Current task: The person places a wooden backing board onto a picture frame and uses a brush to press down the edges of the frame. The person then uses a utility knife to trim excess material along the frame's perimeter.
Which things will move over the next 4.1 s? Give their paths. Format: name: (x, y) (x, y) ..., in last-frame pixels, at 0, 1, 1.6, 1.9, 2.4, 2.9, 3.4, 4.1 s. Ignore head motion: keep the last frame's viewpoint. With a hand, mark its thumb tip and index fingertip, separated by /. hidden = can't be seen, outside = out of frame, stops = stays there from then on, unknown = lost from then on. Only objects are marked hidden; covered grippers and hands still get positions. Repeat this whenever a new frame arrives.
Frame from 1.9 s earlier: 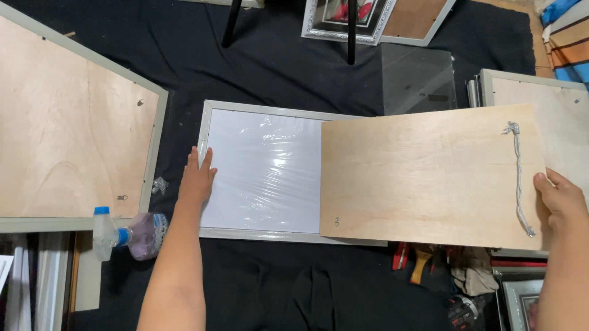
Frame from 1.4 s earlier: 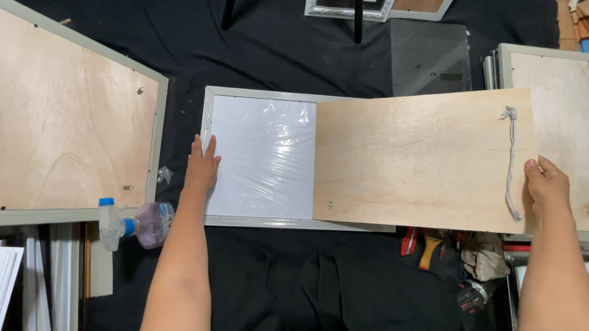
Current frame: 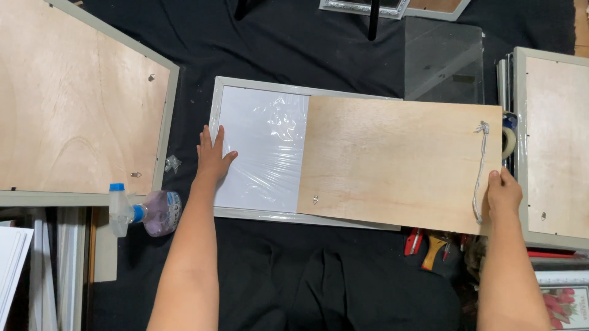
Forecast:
plywood backing board with cord: (399, 162) (367, 157) (330, 149) (323, 150) (312, 148) (305, 149) stops
left hand: (234, 152)/(220, 127) (226, 151)/(215, 130) (241, 164)/(214, 132) (233, 164)/(215, 131) (221, 163)/(214, 131) (215, 163)/(215, 131) (225, 173)/(213, 132) (225, 175)/(213, 131)
right hand: (496, 172)/(495, 166) (447, 166)/(458, 164) (408, 154)/(420, 150) (401, 157)/(412, 152) (390, 155)/(404, 151) (383, 158)/(396, 154) (380, 161)/(395, 157) (378, 160)/(394, 157)

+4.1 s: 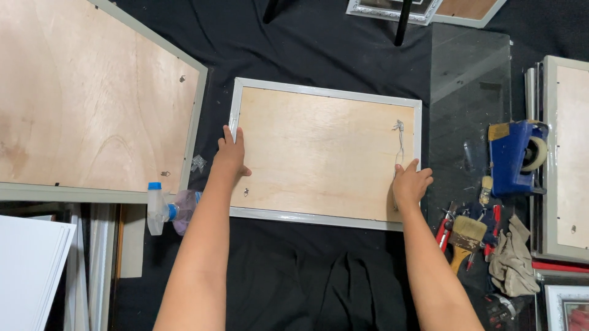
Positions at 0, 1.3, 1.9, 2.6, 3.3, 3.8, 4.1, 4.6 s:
wide paintbrush with red-tipped handle: (464, 242) (464, 242) (464, 242) (464, 242) (464, 242) (464, 250) (498, 260) (501, 269)
left hand: (249, 175)/(239, 132) (281, 213)/(261, 184) (292, 213)/(269, 189) (287, 208)/(255, 186) (269, 215)/(245, 215) (270, 224)/(241, 219) (265, 231)/(238, 227) (257, 229)/(232, 224)
right hand: (401, 164)/(417, 162) (370, 208)/(377, 194) (365, 212)/(366, 200) (376, 209)/(387, 194) (406, 220)/(413, 213) (446, 244)/(473, 243) (469, 244)/(485, 244) (478, 232)/(488, 225)

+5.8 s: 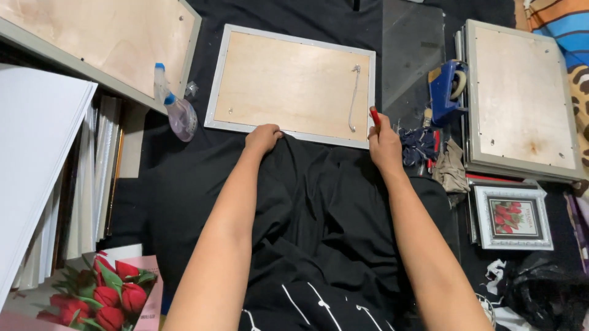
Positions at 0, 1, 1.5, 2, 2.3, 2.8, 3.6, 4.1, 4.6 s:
wide paintbrush with red-tipped handle: (381, 134) (332, 140) (338, 134) (343, 147) (340, 129) (335, 129) stops
left hand: (279, 133)/(280, 133) (262, 124)/(253, 124) (288, 150)/(280, 161) (271, 154)/(258, 158) (284, 151)/(287, 128) (284, 148)/(289, 135) stops
right hand: (375, 130)/(372, 117) (311, 137)/(317, 130) (320, 124)/(327, 121) (322, 138)/(327, 136) (311, 127)/(314, 123) (301, 134)/(308, 133) (300, 131)/(307, 133) (298, 127)/(307, 133) (298, 127)/(308, 132)

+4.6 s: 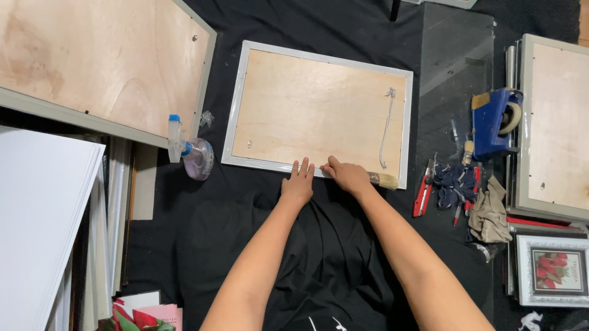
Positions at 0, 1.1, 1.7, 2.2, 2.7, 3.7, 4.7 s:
wide paintbrush with red-tipped handle: (364, 176) (360, 170) (403, 177) (420, 190) (423, 191) (426, 184) (342, 167)
left hand: (307, 187)/(312, 167) (306, 188)/(310, 165) (313, 184)/(312, 165) (342, 197)/(353, 174) (342, 197)/(354, 174) (346, 208)/(355, 175) (250, 186)/(242, 155)
right hand: (324, 167)/(333, 171) (323, 162)/(326, 161) (364, 160)/(371, 162) (385, 171)/(389, 171) (384, 179)/(388, 177) (381, 173)/(388, 178) (302, 163)/(312, 160)

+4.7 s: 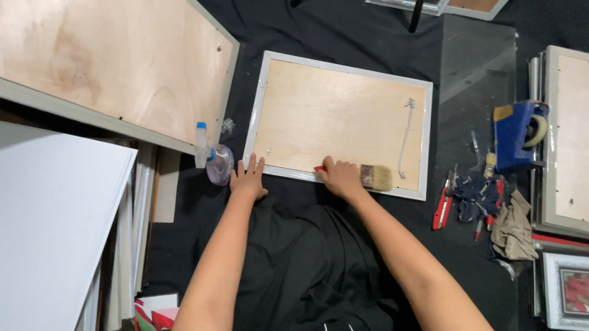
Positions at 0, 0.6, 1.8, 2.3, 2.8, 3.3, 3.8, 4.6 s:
wide paintbrush with red-tipped handle: (358, 175) (308, 167) (308, 162) (293, 143) (293, 142) (294, 144) (296, 144) (315, 122)
left hand: (266, 191)/(260, 160) (272, 193)/(260, 161) (263, 162)/(260, 157) (258, 156)/(251, 134) (258, 156)/(252, 135) (259, 156)/(249, 135) (259, 155)/(247, 135) (281, 146)/(269, 121)
right hand: (318, 170)/(328, 167) (272, 170)/(278, 164) (274, 160)/(278, 158) (261, 139)/(264, 137) (266, 139)/(264, 137) (262, 139)/(264, 137) (268, 142)/(266, 140) (282, 118)/(286, 115)

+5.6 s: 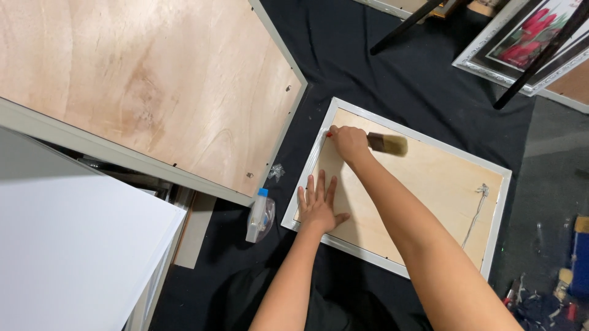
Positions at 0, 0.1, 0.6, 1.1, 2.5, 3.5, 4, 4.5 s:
wide paintbrush with red-tipped handle: (368, 141) (369, 149) (370, 151) (368, 152) (398, 139) (385, 132) (416, 163) (459, 169)
left hand: (349, 214)/(334, 178) (349, 212)/(334, 177) (348, 212)/(334, 177) (350, 213)/(334, 177) (347, 227)/(333, 178) stops
right hand: (334, 136)/(336, 132) (334, 139)/(336, 137) (335, 138)/(338, 137) (339, 141)/(339, 138) (365, 116)/(369, 121) (360, 127)/(362, 123) (381, 140)/(387, 142) (425, 140)/(427, 143)

